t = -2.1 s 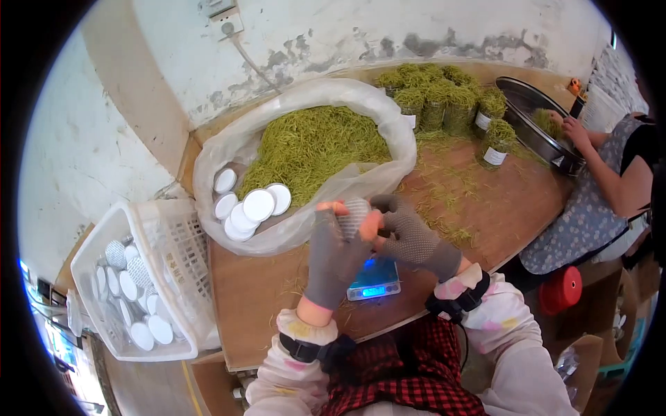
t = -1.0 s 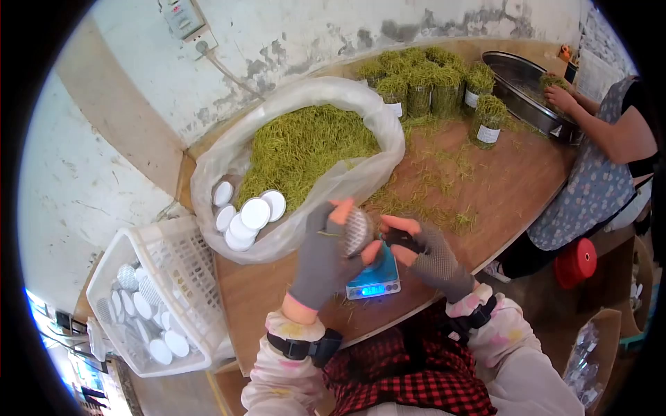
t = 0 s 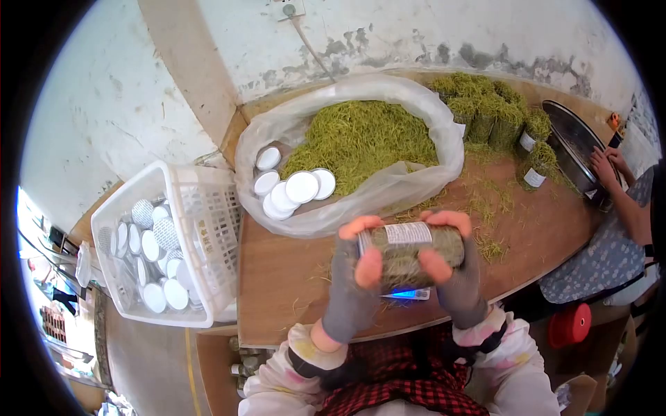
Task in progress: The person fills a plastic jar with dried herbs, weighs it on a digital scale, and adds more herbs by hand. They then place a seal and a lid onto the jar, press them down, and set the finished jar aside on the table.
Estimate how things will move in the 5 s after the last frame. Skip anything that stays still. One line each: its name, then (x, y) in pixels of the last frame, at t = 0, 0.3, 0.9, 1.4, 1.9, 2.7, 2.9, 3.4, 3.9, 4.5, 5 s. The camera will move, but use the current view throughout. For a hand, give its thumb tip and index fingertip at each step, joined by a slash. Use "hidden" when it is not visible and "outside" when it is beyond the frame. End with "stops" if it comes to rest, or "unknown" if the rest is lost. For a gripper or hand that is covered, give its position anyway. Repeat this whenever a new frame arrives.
clear plastic jar of dried herbs: (412, 253) (408, 260) (407, 264) (289, 330) hidden hidden hidden hidden hidden hidden hidden
round silver jar lid: (365, 253) (379, 269) (363, 268) (251, 332) hidden hidden hidden hidden hidden hidden hidden
clear plastic jar of dried herbs: (536, 166) (536, 166) (536, 166) (536, 166) (536, 166) (525, 163) (509, 165) (416, 239) (405, 232) stops
left hand: (371, 246)/(375, 216) (392, 274)/(380, 224) (372, 273)/(361, 228) (266, 351)/(236, 287) (238, 355)/(217, 336) (314, 308)/(300, 289) (316, 306)/(301, 287) (314, 309)/(300, 291) stops
right hand: (417, 256)/(435, 215) (419, 232)/(413, 218) (427, 249)/(430, 223) (452, 261)/(449, 262) (439, 220)/(450, 188) (519, 155)/(532, 139) (509, 163)/(518, 134) (413, 261)/(412, 200) (455, 279)/(463, 242) (422, 296)/(432, 263) (461, 219)/(467, 197)

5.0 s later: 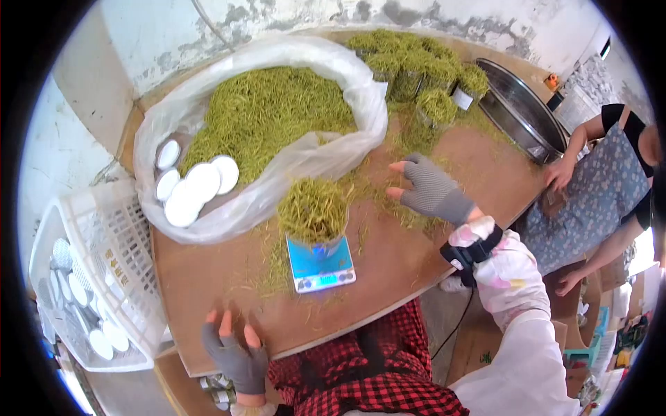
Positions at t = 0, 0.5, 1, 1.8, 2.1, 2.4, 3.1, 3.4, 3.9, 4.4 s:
left hand: (245, 326)/(226, 312) (247, 325)/(228, 312) (244, 329)/(224, 314) (316, 249)/(264, 204) (329, 242)/(292, 197) (331, 242)/(310, 203) (271, 275)/(206, 245) (265, 285)/(213, 257) (276, 286)/(230, 256) (281, 287)/(238, 255)
right hand: (392, 192)/(396, 166) (321, 119)/(323, 112) (300, 137)/(308, 124) (326, 200)/(316, 176) (344, 228)/(327, 202) (333, 212)/(346, 205) (380, 265)/(372, 245) (332, 313)/(316, 290) (405, 274)/(409, 248) (398, 232)/(394, 215)

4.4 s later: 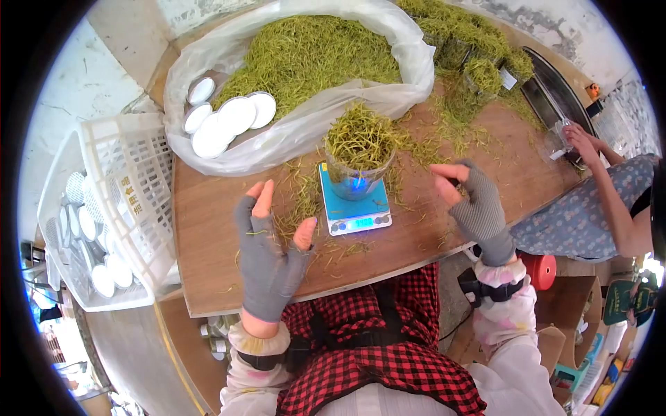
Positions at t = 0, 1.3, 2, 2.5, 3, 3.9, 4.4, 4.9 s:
left hand: (309, 220)/(269, 179) (387, 183)/(372, 125) (305, 193)/(257, 147) (328, 195)/(294, 143) (348, 177)/(322, 124) (355, 152)/(347, 130) (356, 151)/(346, 134) (357, 151)/(349, 120)
right hand: (438, 183)/(435, 165) (358, 113)/(355, 114) (439, 153)/(442, 151) (409, 182)/(409, 150) (387, 175)/(398, 115) (396, 138)/(406, 124) (405, 155)/(409, 119) (366, 143)/(360, 129)

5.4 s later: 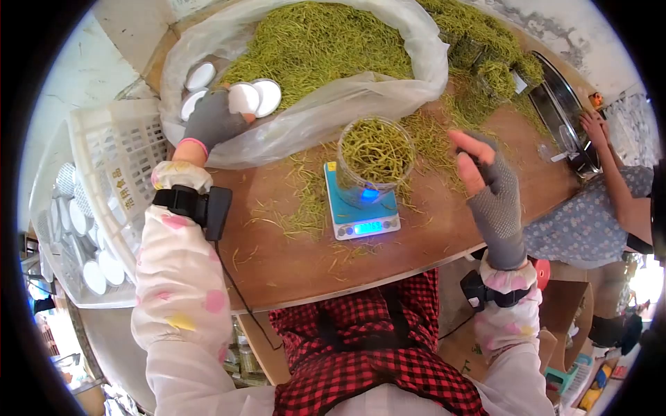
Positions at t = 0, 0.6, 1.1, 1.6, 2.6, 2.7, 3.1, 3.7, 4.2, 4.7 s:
clear plastic jar of dried herbs: (373, 161) (373, 161) (373, 161) (381, 175) (393, 174) (395, 174) (395, 175) (395, 178) (398, 178) (391, 178)
round silver lid with white seal: (242, 100) (263, 122) (306, 161) (402, 141) (413, 149) (416, 150) (415, 148) (417, 152) (419, 152) (413, 156)
left hand: (252, 114)/(235, 89) (272, 144)/(241, 88) (320, 193)/(299, 102) (408, 153)/(399, 103) (422, 168)/(408, 105) (425, 169)/(410, 106) (424, 168)/(410, 106) (422, 167)/(411, 112) (424, 171)/(414, 110) (409, 183)/(422, 110)
right hand: (458, 158)/(453, 134) (430, 204)/(436, 179) (396, 179)/(415, 119) (395, 171)/(394, 141) (422, 162)/(426, 135) (423, 163)/(424, 145) (410, 175)/(413, 168) (432, 156)/(434, 141) (429, 166)/(429, 162) (449, 174)/(447, 144)

